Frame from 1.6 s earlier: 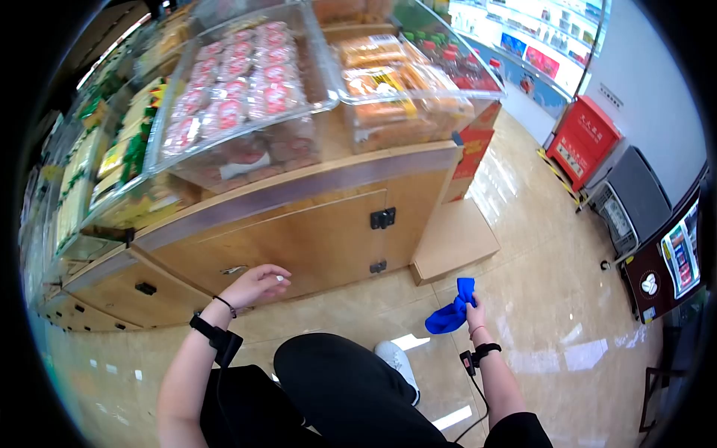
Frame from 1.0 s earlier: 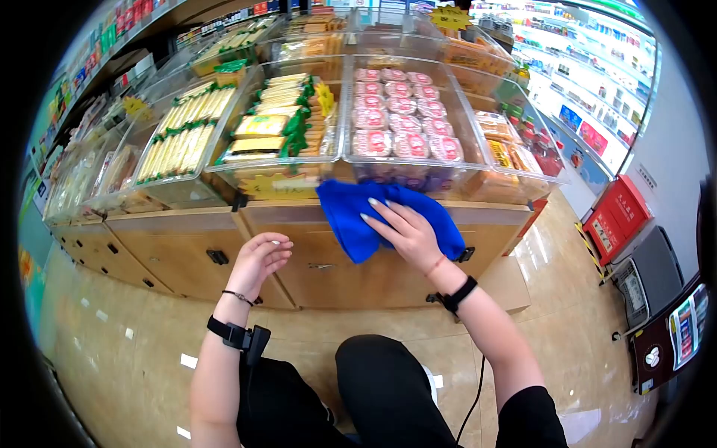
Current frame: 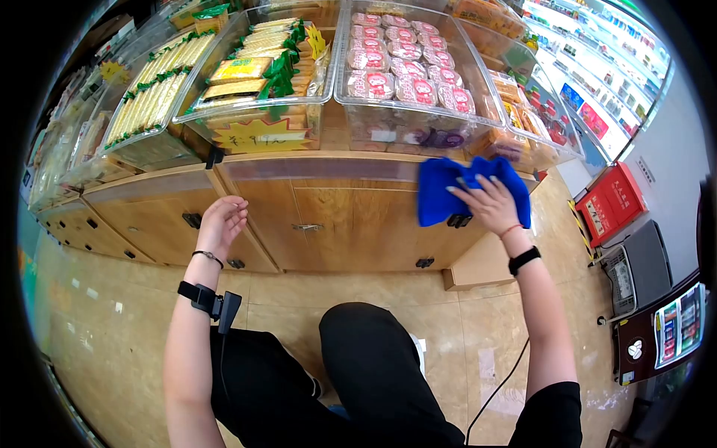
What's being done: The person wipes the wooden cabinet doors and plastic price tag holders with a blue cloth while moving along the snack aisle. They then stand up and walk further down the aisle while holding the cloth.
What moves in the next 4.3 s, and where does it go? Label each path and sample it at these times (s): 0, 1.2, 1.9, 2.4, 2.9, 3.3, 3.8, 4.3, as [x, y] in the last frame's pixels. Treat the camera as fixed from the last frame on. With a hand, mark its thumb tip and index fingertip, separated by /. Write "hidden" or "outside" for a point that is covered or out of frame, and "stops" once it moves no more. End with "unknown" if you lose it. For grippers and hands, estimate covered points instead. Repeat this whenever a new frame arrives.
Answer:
blue cleaning cloth: [468, 190] [368, 191] [395, 193] [287, 191] [494, 193] [502, 208] [499, 218] [493, 227]
left hand: [233, 205]/[238, 199] [224, 196]/[230, 185] [226, 197]/[229, 188] [228, 190]/[228, 184] [230, 200]/[229, 192] stops
right hand: [474, 198]/[451, 186] [380, 194]/[352, 190] [400, 201]/[370, 193] [292, 203]/[263, 193] [485, 204]/[480, 189] [479, 210]/[496, 198] [475, 222]/[490, 213] [468, 223]/[490, 217]

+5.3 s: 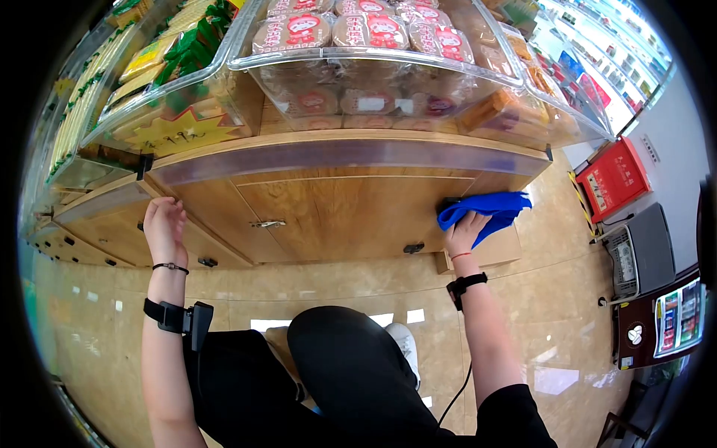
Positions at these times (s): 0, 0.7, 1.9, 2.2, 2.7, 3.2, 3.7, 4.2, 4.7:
blue cleaning cloth: [485, 212] [442, 241] [423, 235] [423, 246] [435, 245] [374, 260] [324, 261] [306, 260] [305, 284]
left hand: [171, 205]/[170, 199] [171, 204]/[170, 198] [172, 205]/[171, 200] [172, 206]/[171, 200] [171, 205]/[170, 200] [172, 206]/[170, 200] [168, 211]/[170, 203] [174, 216]/[179, 211] [188, 222]/[194, 218]
right hand: [448, 215]/[471, 199] [415, 235]/[441, 232] [419, 245]/[424, 226] [408, 253]/[425, 241] [454, 226]/[475, 229] [393, 245]/[386, 238] [356, 247]/[347, 245] [327, 238]/[316, 242] [297, 262]/[285, 263]

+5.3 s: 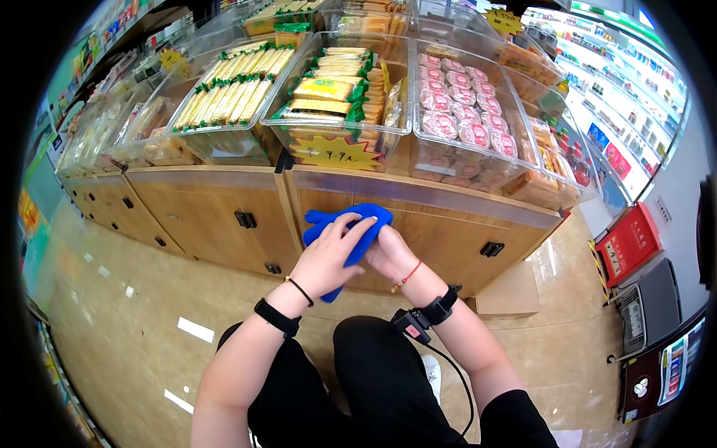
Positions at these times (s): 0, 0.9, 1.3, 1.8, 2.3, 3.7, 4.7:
blue cleaning cloth: [345, 233] [310, 201] [340, 212] [332, 258] [333, 228] [323, 232] [325, 248]
left hand: [359, 260]/[373, 221] [332, 218]/[331, 186] [339, 227]/[334, 190] [322, 264]/[329, 242] [346, 243]/[339, 221] [322, 245]/[329, 226] [323, 261]/[329, 242]
right hand: [363, 218]/[352, 214] [463, 212]/[456, 192] [466, 217]/[459, 194] [457, 213]/[453, 191] [452, 209]/[450, 190] [447, 208]/[450, 190] [445, 207]/[449, 190]

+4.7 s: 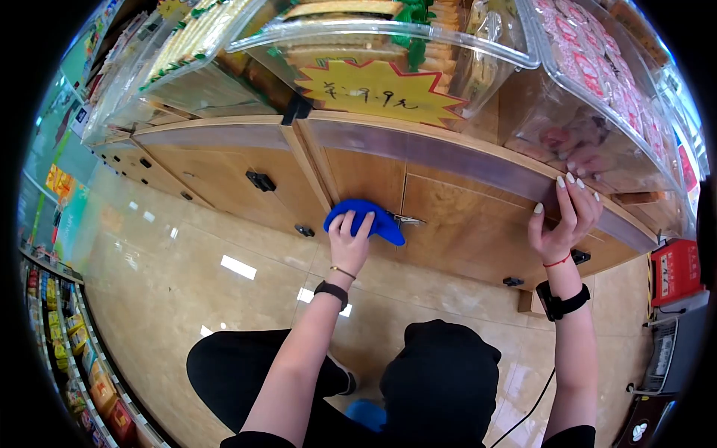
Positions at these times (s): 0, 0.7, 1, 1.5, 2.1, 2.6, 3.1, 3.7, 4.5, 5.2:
blue cleaning cloth: [365, 220] [359, 256] [368, 230] [380, 174] [359, 175] [361, 203] [352, 218] [352, 257] [271, 152] [286, 178]
left hand: [362, 235]/[371, 214] [363, 262]/[378, 252] [357, 233]/[381, 217] [390, 185]/[341, 136] [366, 184]/[375, 149] [363, 213]/[382, 193] [353, 224]/[363, 202] [367, 264]/[384, 255] [281, 152]/[245, 127] [292, 161]/[253, 147]

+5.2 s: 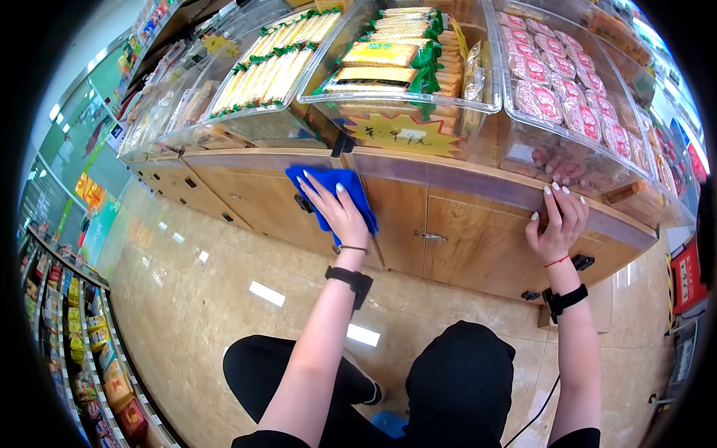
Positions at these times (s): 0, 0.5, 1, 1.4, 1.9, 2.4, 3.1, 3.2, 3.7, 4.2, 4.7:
blue cleaning cloth: [334, 198] [360, 228] [360, 245] [386, 267] [315, 189] [343, 196] [334, 192] [322, 191] [238, 181] [224, 184] [219, 187]
left hand: [339, 185]/[307, 173] [341, 211]/[320, 208] [339, 228]/[329, 224] [363, 251]/[379, 251] [316, 177]/[287, 163] [327, 175]/[295, 171] [316, 173]/[293, 170] [304, 171]/[283, 171] [222, 165]/[216, 161] [213, 170]/[206, 167] [211, 173]/[201, 171]
right hand: [541, 213]/[548, 190] [538, 213]/[547, 190] [538, 210]/[546, 188] [538, 210]/[545, 189] [540, 213]/[547, 190] [542, 214]/[550, 189] [547, 215]/[557, 188] [546, 213]/[554, 187] [555, 202]/[558, 186] [534, 199]/[551, 187] [410, 180]/[421, 159]

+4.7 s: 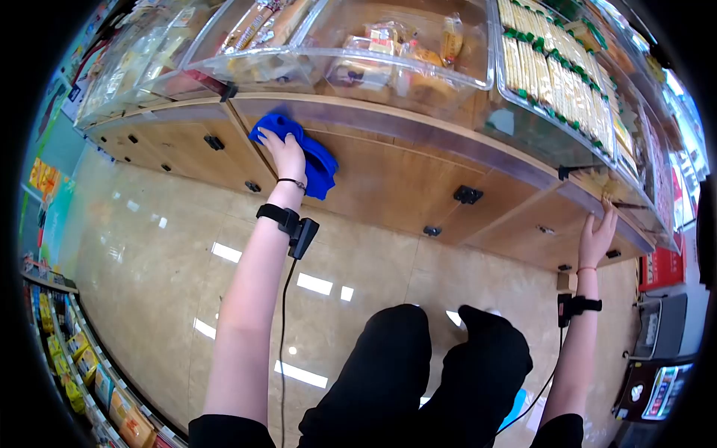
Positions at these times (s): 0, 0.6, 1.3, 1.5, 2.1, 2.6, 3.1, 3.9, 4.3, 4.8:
blue cleaning cloth: [300, 153] [295, 147] [285, 158] [314, 190] [340, 210] [365, 216] [338, 208] [341, 211] [400, 230] [318, 201]
left hand: [289, 131]/[259, 126] [297, 135]/[265, 124] [281, 145]/[254, 134] [302, 173]/[286, 165] [322, 193]/[327, 189] [347, 195]/[363, 189] [321, 192]/[333, 187] [325, 195]/[337, 193] [390, 210]/[402, 211] [301, 183]/[301, 180]

